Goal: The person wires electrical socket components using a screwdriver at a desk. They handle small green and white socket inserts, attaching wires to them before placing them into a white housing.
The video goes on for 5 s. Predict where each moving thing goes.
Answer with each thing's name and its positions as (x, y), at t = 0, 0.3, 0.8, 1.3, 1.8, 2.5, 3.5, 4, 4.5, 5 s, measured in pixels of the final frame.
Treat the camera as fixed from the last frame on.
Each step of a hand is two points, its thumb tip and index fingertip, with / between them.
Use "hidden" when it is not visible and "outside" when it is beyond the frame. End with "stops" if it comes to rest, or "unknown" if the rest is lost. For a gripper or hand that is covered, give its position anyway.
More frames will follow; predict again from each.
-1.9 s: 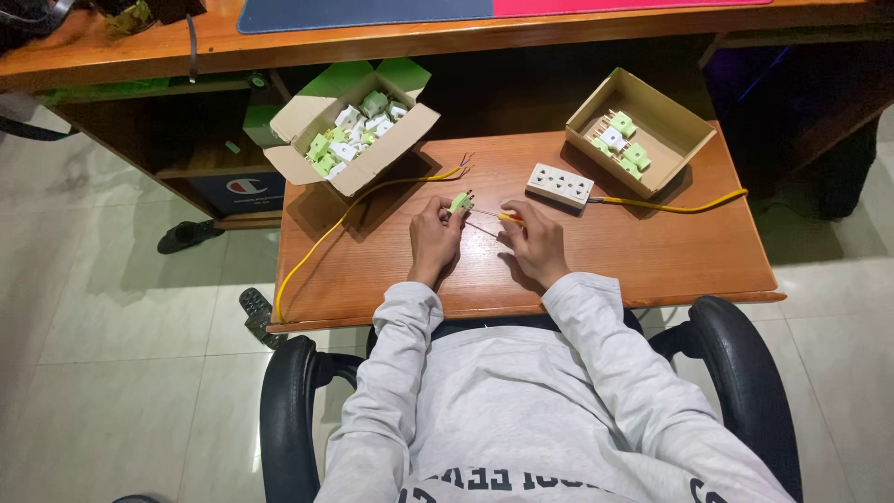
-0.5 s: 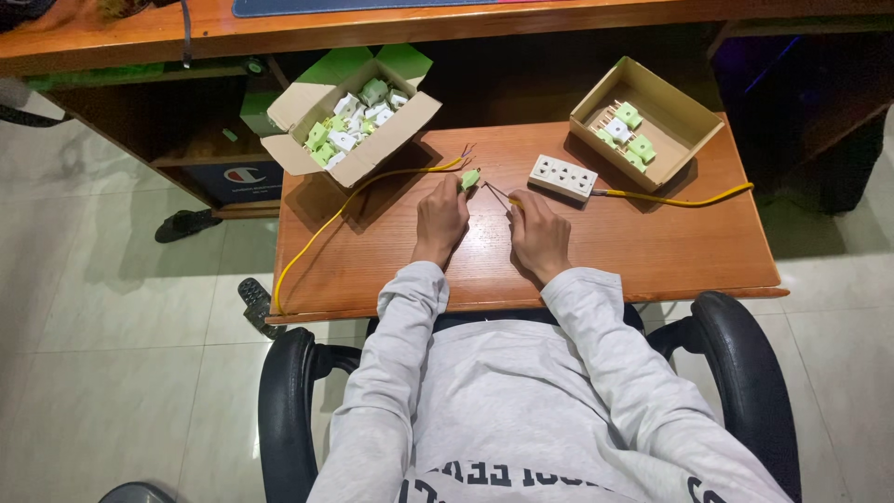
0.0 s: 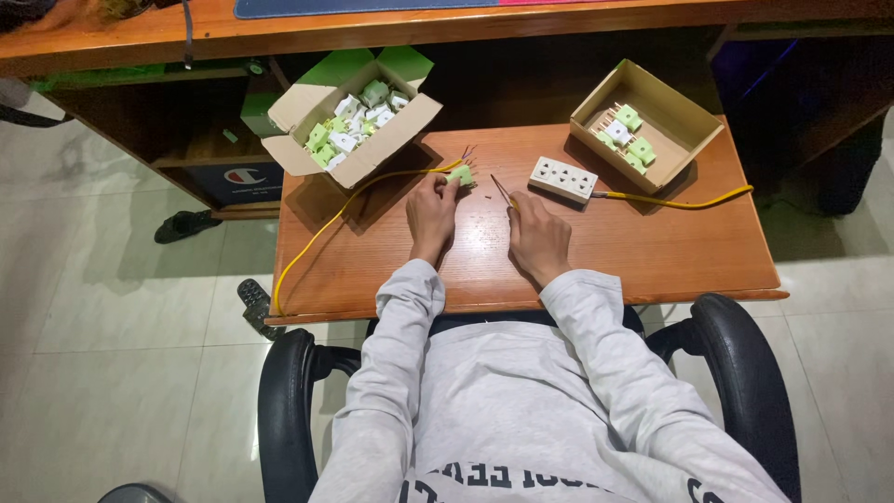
yellow and red screwdriver: (508, 203) (507, 204) (502, 194) (507, 188) (502, 187) (498, 182) (502, 192) stops
green plug base: (460, 177) (453, 175) (473, 213) (472, 215) stops
green plug cover: (460, 175) (453, 172) (473, 210) (472, 213) (474, 213) (480, 207) (484, 199) stops
left hand: (458, 178)/(449, 184) (443, 174)/(444, 184) (466, 203)/(458, 218) (480, 222)/(472, 208) (473, 227)/(470, 210) (467, 235)/(464, 219) stops
right hand: (511, 211)/(510, 197) (502, 219)/(506, 204) (485, 225)/(491, 196) (480, 225)/(479, 207) (478, 225)/(478, 206) (490, 212)/(486, 193) (484, 223)/(478, 215) (484, 224)/(480, 221) stops

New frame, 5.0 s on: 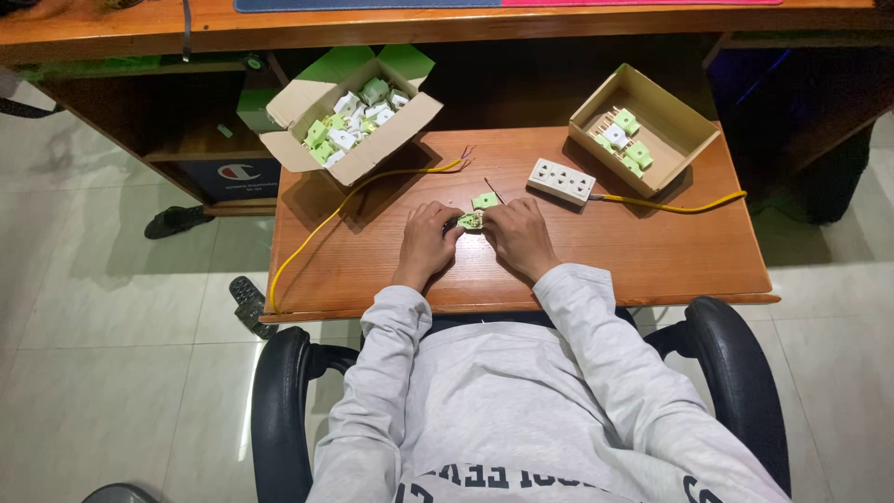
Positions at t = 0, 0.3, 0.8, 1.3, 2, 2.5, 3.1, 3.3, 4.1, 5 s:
yellow and red screwdriver: (497, 194) (496, 194) (496, 194) (495, 191) (494, 207) (507, 213) (503, 218) (507, 219) (499, 209) (500, 210)
left hand: (463, 229)/(463, 217) (462, 229)/(461, 213) (485, 223)/(486, 213) (465, 204)/(468, 197) (452, 201)/(453, 185) (467, 208)/(463, 196) (463, 204)/(459, 195) (467, 208)/(462, 198) (456, 202)/(452, 193) (456, 202)/(452, 193)
right hand: (484, 225)/(483, 221) (483, 221)/(484, 219) (489, 220)/(484, 215) (494, 212)/(495, 210) (500, 212)/(492, 206) (494, 213)/(496, 208) (510, 204)/(498, 194) (507, 208)/(511, 189) (506, 205)/(497, 204) (507, 206)/(498, 200)

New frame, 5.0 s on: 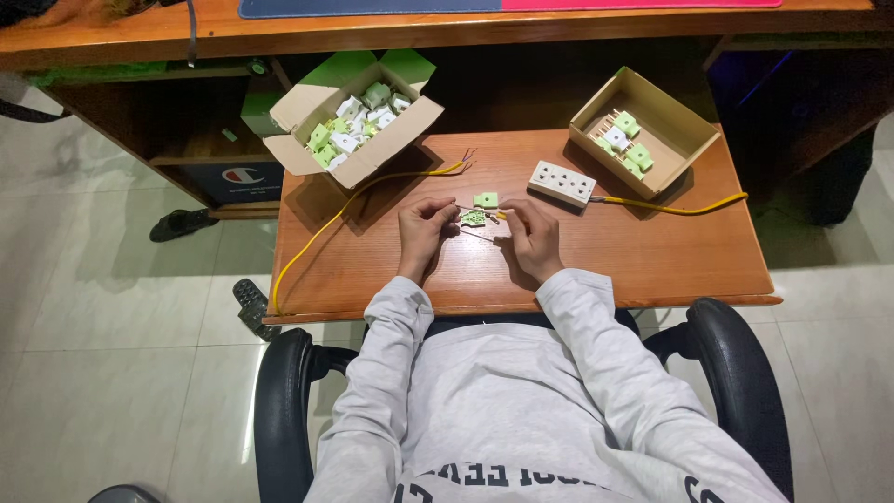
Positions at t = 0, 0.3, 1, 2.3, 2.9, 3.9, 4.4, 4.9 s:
yellow and red screwdriver: (500, 214) (500, 213) (503, 214) (520, 207) stops
left hand: (457, 205)/(452, 197) (458, 206)/(453, 196) (457, 206)/(452, 197) (459, 214)/(461, 211) (497, 222)/(502, 207) (504, 222)/(495, 219) (494, 215)/(494, 209) (489, 209)/(491, 203)
right hand: (507, 210)/(498, 203) (505, 209)/(499, 201) (504, 213)/(500, 197) (532, 197)/(524, 194) stops

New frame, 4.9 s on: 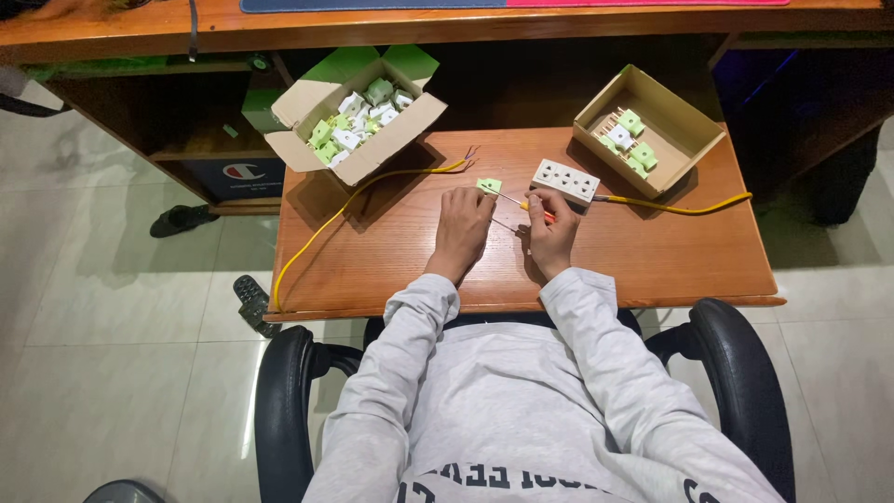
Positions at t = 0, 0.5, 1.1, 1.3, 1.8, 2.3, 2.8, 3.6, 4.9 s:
left hand: (491, 206)/(493, 200) (485, 201)/(482, 197) (465, 197)/(470, 185) (467, 196)/(469, 183) (467, 193)/(470, 187) (470, 194)/(472, 186) (472, 197)/(476, 191) (472, 200)/(476, 196) (472, 204)/(476, 200)

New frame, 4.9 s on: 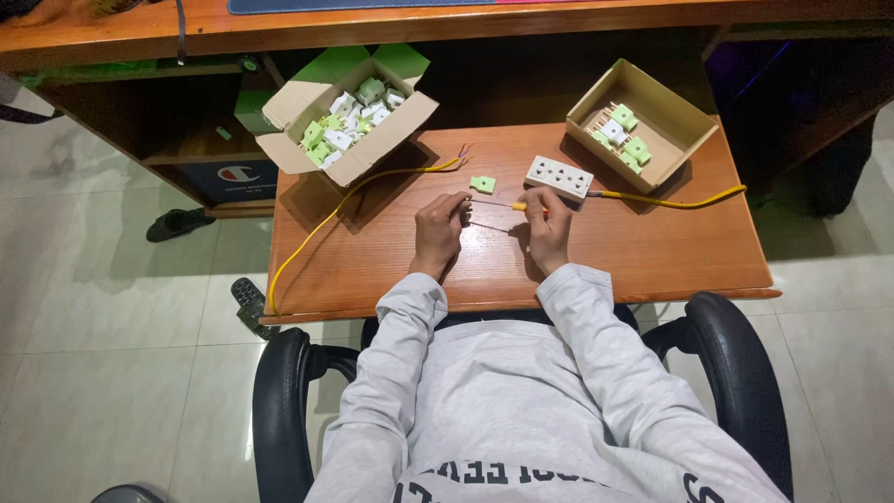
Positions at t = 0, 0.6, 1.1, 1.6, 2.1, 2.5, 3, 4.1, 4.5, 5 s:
right hand: (529, 190)/(520, 200) (536, 192)/(531, 178) (522, 198)/(518, 184) (523, 195)/(514, 189) (523, 193)/(518, 189) (523, 195)/(517, 187) (526, 193)/(518, 184) (515, 204)/(516, 188) (526, 193)/(520, 190) (498, 215)/(502, 201)

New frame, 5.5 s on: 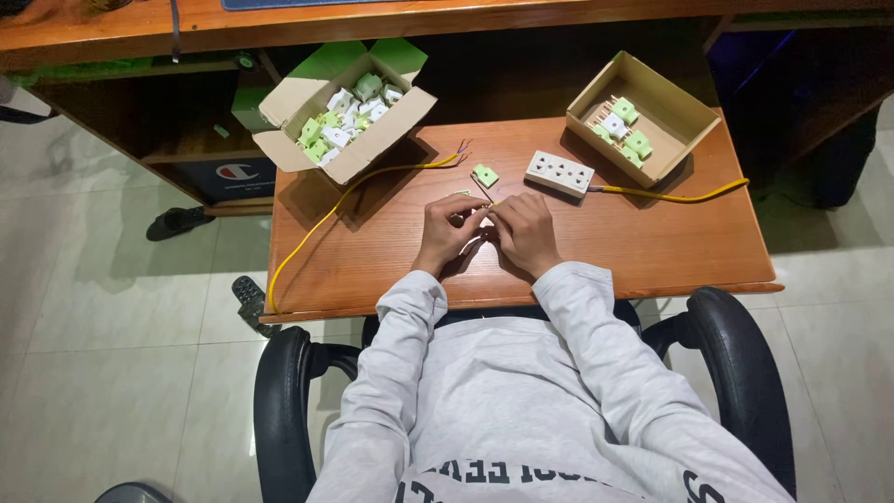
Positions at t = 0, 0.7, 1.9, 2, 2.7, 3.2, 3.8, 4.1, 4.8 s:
left hand: (488, 210)/(490, 202) (447, 173)/(446, 159) (464, 201)/(469, 189) (473, 217)/(475, 196) (439, 181)/(446, 181) (459, 193)/(465, 188) (473, 209)/(480, 203) (476, 220)/(484, 210) (479, 220)/(482, 213)

